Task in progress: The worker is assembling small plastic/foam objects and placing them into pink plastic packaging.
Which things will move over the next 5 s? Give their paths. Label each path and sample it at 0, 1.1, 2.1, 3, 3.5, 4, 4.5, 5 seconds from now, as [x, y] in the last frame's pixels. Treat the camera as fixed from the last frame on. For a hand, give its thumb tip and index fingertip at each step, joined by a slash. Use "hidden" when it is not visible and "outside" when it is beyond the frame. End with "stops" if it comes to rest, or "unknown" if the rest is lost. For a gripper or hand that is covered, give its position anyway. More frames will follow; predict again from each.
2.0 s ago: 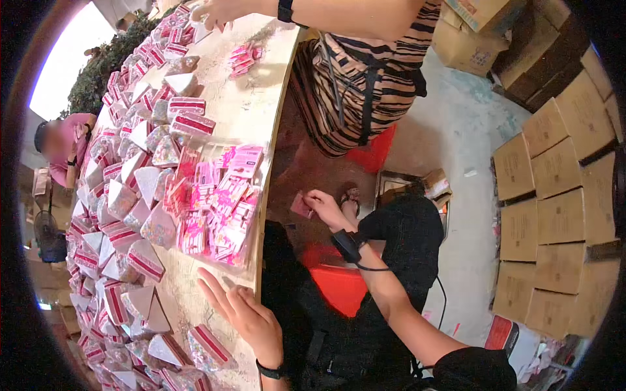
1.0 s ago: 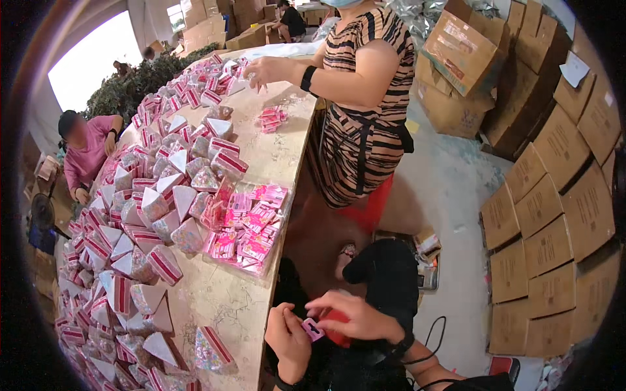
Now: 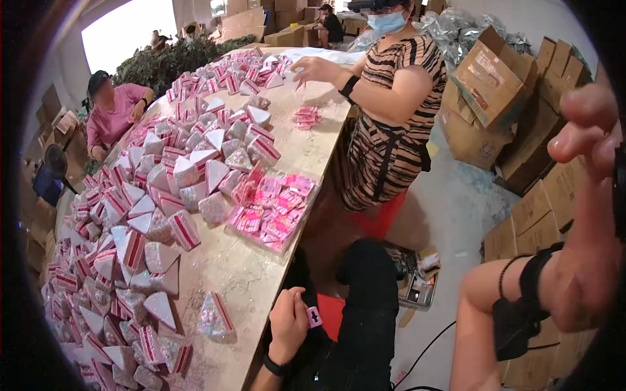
pink folded hang tag: [313, 317] [299, 319] [285, 310] [289, 300] [280, 322] [306, 343] [305, 358] [292, 321]
left hand: [296, 292]/[302, 292] [281, 299]/[286, 294] [240, 295]/[251, 289] [254, 291]/[261, 286] [265, 310]/[271, 304] [294, 320]/[297, 313] [264, 327]/[273, 321] [310, 342]/[309, 348]

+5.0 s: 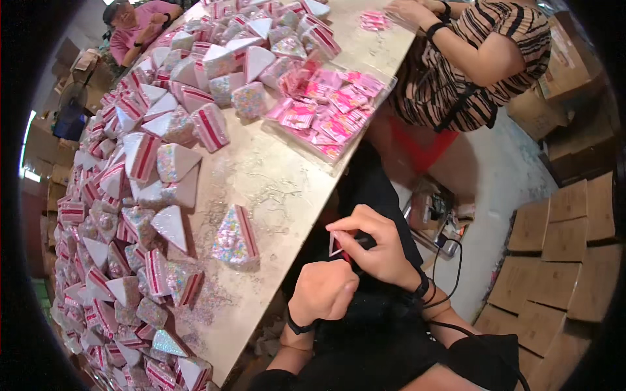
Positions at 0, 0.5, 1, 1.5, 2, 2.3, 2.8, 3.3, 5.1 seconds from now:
pink folded hang tag: [335, 245] [356, 243] [368, 244] [388, 256] [361, 247] hidden hidden hidden [326, 250]
left hand: [353, 276]/[348, 283] [352, 254]/[345, 259] [350, 249]/[346, 269] [354, 252]/[335, 279] [348, 251]/[324, 277] [344, 249]/[323, 276] [352, 234]/[332, 264] [354, 236]/[355, 253] [306, 253]/[303, 260]
right hand: [337, 232]/[331, 225] [358, 234]/[353, 228] [370, 226]/[363, 223] [371, 235]/[364, 230] [353, 229]/[344, 223] [356, 256]/[345, 246] [361, 239]/[359, 237] [357, 228]/[357, 221] [438, 173]/[435, 155]

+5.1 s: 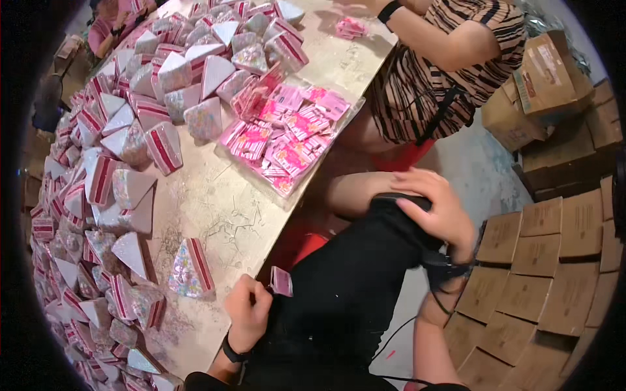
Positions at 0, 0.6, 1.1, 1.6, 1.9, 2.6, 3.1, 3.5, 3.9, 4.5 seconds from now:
right hand: [403, 205]/[401, 185] [479, 309]/[486, 277] [482, 306]/[488, 278] [466, 308]/[476, 282] [469, 311]/[478, 286] [460, 299]/[468, 279] [459, 286]/[466, 263] [443, 244]/[441, 227] [428, 207]/[421, 197] [384, 163]/[372, 168]

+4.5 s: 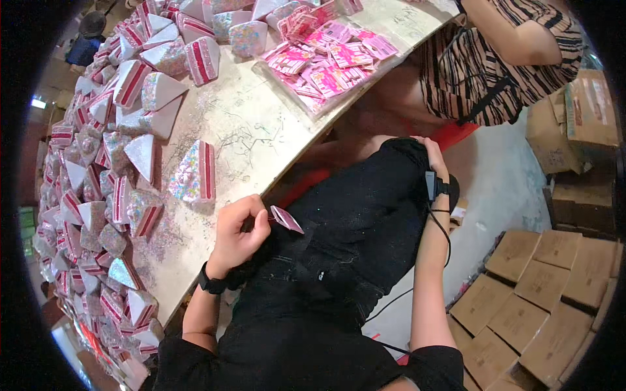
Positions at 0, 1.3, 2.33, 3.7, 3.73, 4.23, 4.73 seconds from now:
pink folded hang tag: [286, 220] [282, 206] [280, 207] [271, 195] stops
left hand: [264, 213]/[256, 222] [260, 210]/[257, 221] [257, 200]/[253, 215] [233, 189]/[239, 208] stops
right hand: [420, 134]/[407, 136] [434, 143]/[417, 147] [489, 191]/[474, 183] [495, 297]/[506, 275] [496, 297]/[506, 274] [487, 285]/[501, 266] [502, 289]/[499, 264]

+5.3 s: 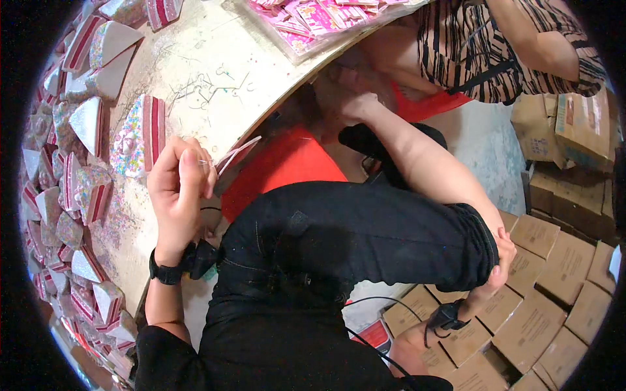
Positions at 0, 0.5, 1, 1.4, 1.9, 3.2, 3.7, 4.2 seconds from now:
pink folded hang tag: [238, 153] [237, 157] [232, 160] [240, 159] [218, 168] hidden hidden [189, 145]
left hand: [191, 147]/[198, 173] [196, 146]/[201, 172] [192, 150]/[195, 175] [200, 147]/[204, 174] [176, 159]/[184, 183] [185, 145]/[196, 162] [185, 150]/[202, 163] [181, 186]/[134, 182]
right hand: [496, 266]/[485, 242] [495, 265]/[484, 241] [491, 258]/[481, 233] [476, 220]/[467, 206] [388, 102]/[375, 95] [196, 162]/[199, 149] [192, 163]/[193, 153] [200, 126]/[185, 121]

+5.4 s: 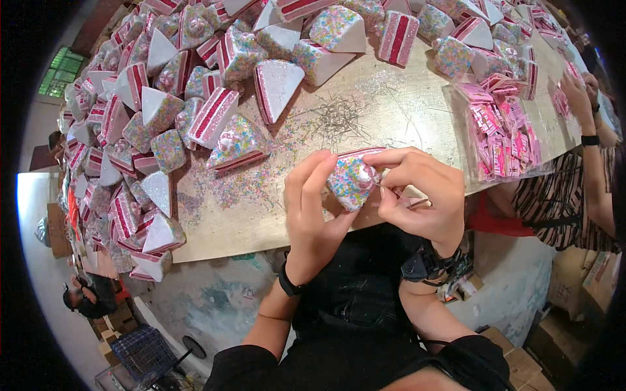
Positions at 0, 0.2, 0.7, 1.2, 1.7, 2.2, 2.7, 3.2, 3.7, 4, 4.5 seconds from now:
pink folded hang tag: [415, 202] [417, 201] [416, 200] [411, 204] [410, 207] [483, 154] [534, 108] [563, 76] hidden hidden hidden
sprinkled foam cake slice: [354, 179] [357, 180] [359, 179] [359, 177] [359, 177] [360, 180] [354, 171] [550, 23] hidden hidden hidden
left hand: [355, 194]/[332, 156] [354, 196]/[335, 160] [350, 198]/[348, 164] [349, 199]/[349, 172] [352, 200]/[345, 169] [353, 206]/[334, 177] [343, 197]/[301, 161] [343, 188]/[298, 148] [338, 193]/[322, 163] [337, 194]/[332, 174] [332, 199]/[332, 182]
right hand: [386, 187]/[389, 181] [392, 189]/[394, 184] [391, 190]/[397, 183] [392, 198]/[400, 190] [383, 195]/[391, 184] [379, 208]/[384, 196] [366, 199]/[381, 194] [581, 65]/[585, 61] [500, 130]/[504, 118] [507, 122]/[513, 115] [538, 113]/[538, 108]

